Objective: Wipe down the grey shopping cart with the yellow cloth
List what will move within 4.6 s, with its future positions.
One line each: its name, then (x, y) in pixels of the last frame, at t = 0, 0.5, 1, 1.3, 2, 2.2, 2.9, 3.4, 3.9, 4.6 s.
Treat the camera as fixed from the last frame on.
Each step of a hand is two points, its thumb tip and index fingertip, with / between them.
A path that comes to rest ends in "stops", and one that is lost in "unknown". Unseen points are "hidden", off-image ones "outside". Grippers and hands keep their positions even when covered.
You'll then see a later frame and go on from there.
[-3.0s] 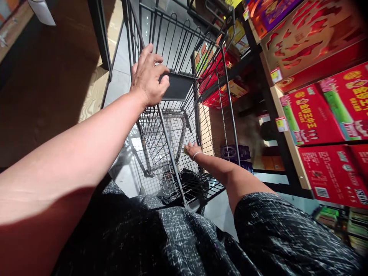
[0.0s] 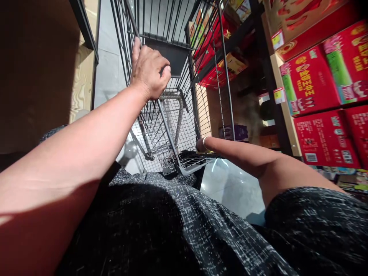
grey wire shopping cart: (171, 83) (169, 82) (171, 85) (171, 84) (173, 84) (171, 87) (171, 84) (174, 76) (182, 81) (186, 75)
yellow cloth: (198, 129) (186, 158) (206, 143) (195, 151) (200, 149) (197, 132) (216, 124) (203, 80) (213, 82) (115, 25)
left hand: (173, 68)/(174, 73) (174, 67)/(169, 70) (173, 59)/(167, 64) (169, 56)/(163, 66) (165, 60)/(161, 73) (165, 65)/(161, 79) (190, 93)/(181, 94) (189, 92)/(190, 73) (73, 27)/outside (113, 61)/(101, 16)
right hand: (201, 151)/(198, 148) (185, 159)/(176, 159) (221, 148)/(219, 144) (200, 139)/(199, 141) (200, 147)/(194, 141) (203, 142)/(198, 124) (221, 133)/(219, 120) (204, 91)/(208, 71) (211, 92)/(218, 79) (139, 61)/outside

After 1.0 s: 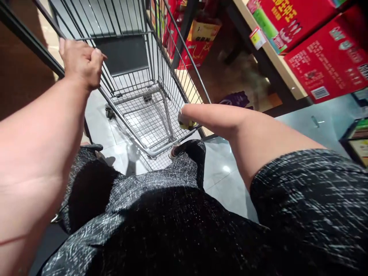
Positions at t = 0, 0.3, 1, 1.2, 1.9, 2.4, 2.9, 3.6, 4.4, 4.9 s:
grey wire shopping cart: (135, 81) (135, 80) (136, 79) (135, 82) (136, 80) (130, 70) (142, 71) (127, 62) (116, 56) (127, 52)
yellow cloth: (186, 123) (178, 135) (181, 131) (163, 114) (189, 100) (147, 59) (164, 57) outside outside outside
left hand: (102, 49)/(109, 59) (100, 49)/(107, 63) (98, 55)/(107, 70) (99, 60)/(108, 76) (134, 77)/(134, 83) (113, 73)/(113, 54) outside outside outside outside
right hand: (201, 122)/(201, 120) (178, 121)/(181, 124) (180, 129)/(173, 125) (173, 122)/(160, 105) (198, 108)/(191, 95) (152, 70)/(149, 47) (166, 68)/(170, 52) outside unknown

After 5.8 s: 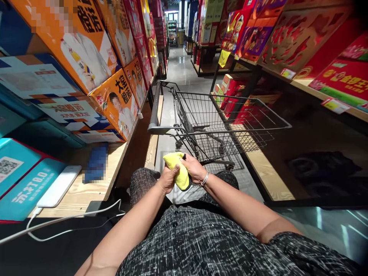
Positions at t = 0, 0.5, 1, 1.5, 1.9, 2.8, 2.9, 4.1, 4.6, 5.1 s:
yellow cloth: (178, 169) (174, 170) (172, 161) (157, 144) (167, 134) (183, 139) (184, 140) (165, 134) (195, 143) (202, 123)
left hand: (181, 164)/(180, 158) (174, 168)/(178, 162) (165, 160)/(164, 157) (146, 148)/(149, 136) (148, 128)/(161, 120) (187, 154)/(176, 145) (183, 151)/(175, 143) (150, 125)/(154, 116) (170, 123)/(171, 121) (180, 125)/(179, 123)
right hand: (176, 159)/(177, 157) (176, 156)/(176, 156) (175, 158)/(175, 160) (166, 146)/(154, 136) (169, 140)/(160, 139) (183, 143)/(185, 135) (183, 144)/(184, 137) (173, 137)/(162, 129) (201, 144)/(193, 139) (210, 132)/(202, 120)

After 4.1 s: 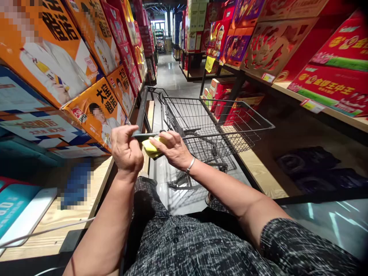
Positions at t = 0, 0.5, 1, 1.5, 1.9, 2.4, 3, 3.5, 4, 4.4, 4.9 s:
grey wire shopping cart: (198, 126) (198, 127) (196, 125) (193, 125) (192, 124) (194, 122) (189, 124) (184, 122) stops
yellow cloth: (153, 146) (187, 151) (192, 130) (192, 136) (176, 152) (186, 147) (200, 158) (201, 154) (183, 125) (225, 128) (188, 128)
left hand: (134, 139)/(137, 129) (158, 133)/(159, 131) (169, 134)/(168, 132) (162, 129)/(159, 135) (163, 130)/(156, 136) (167, 132)/(170, 122) (185, 142)/(184, 135) (176, 134)/(175, 130) (167, 124)/(166, 129) (169, 126)/(167, 127) (179, 134)/(184, 131)
right hand: (162, 148)/(149, 141) (192, 152)/(184, 147) (201, 139)/(192, 127) (199, 142)/(191, 131) (180, 158)/(172, 157) (190, 152)/(183, 150) (205, 160)/(201, 160) (205, 156)/(200, 155) (192, 128)/(184, 120) (233, 135)/(225, 126) (193, 134)/(185, 127)

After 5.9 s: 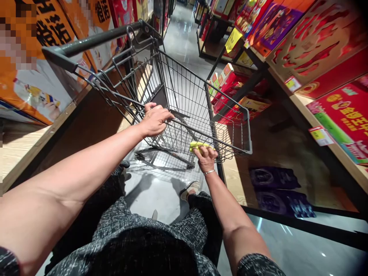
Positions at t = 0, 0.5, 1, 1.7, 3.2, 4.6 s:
grey wire shopping cart: (177, 106) (177, 107) (176, 107) (179, 102) (183, 111) (185, 120)
yellow cloth: (198, 146) (196, 130) (235, 140) (225, 140) (197, 177) (153, 171)
left hand: (162, 124)/(174, 121) (163, 124)/(173, 120) (166, 123)/(176, 120) (172, 114)/(173, 109) (191, 138)/(187, 139) (174, 147)/(168, 147)
right hand: (199, 153)/(193, 150) (202, 141)/(194, 130) (240, 152)/(240, 136) (230, 152)/(227, 139) (203, 185)/(193, 175) (158, 181)/(150, 174)

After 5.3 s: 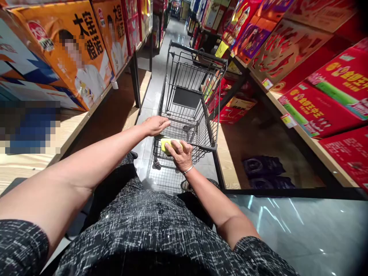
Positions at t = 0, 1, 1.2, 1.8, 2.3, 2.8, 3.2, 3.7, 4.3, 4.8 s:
grey wire shopping cart: (185, 109) (183, 109) (184, 110) (182, 111) (182, 110) (180, 109) (177, 106) (176, 104) (174, 107) (169, 106)
yellow cloth: (169, 146) (173, 153) (167, 156) (198, 140) (171, 169) (178, 144) (162, 160) (173, 132) (185, 119) (146, 156)
left hand: (170, 124)/(168, 129) (161, 121)/(162, 129) (162, 123)/(162, 129) (162, 130)/(160, 128) (166, 131)/(164, 134) (167, 128)/(170, 128) (166, 130)/(164, 137) (161, 133)/(154, 138) (152, 135)/(159, 136) (149, 126)/(153, 141)
right hand: (172, 151)/(165, 145) (169, 160)/(166, 158) (169, 158)/(165, 155) (202, 149)/(196, 137) (171, 170)/(169, 171) (178, 151)/(173, 145) (167, 162)/(161, 159) (182, 139)/(174, 129) (189, 129)/(186, 116) (152, 159)/(147, 157)

